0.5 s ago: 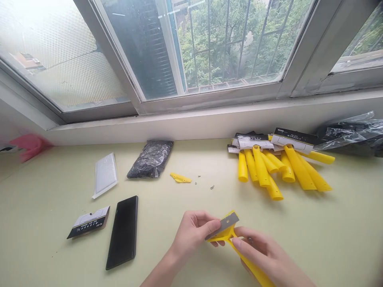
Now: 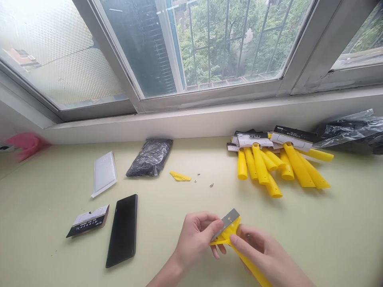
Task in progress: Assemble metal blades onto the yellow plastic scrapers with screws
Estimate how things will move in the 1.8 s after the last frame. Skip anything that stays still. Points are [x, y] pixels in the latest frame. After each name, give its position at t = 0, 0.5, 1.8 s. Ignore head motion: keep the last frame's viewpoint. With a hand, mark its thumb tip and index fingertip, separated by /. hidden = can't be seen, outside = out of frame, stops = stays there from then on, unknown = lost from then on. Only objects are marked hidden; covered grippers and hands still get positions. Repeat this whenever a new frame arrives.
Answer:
yellow plastic scraper: [236, 246] [249, 251] [249, 250]
metal blade: [224, 224] [235, 229] [237, 225]
left hand: [225, 221]/[227, 231] [233, 232]/[240, 241] [227, 231]/[238, 236]
right hand: [229, 230]/[232, 252] [235, 223]/[240, 241] [239, 222]/[237, 232]

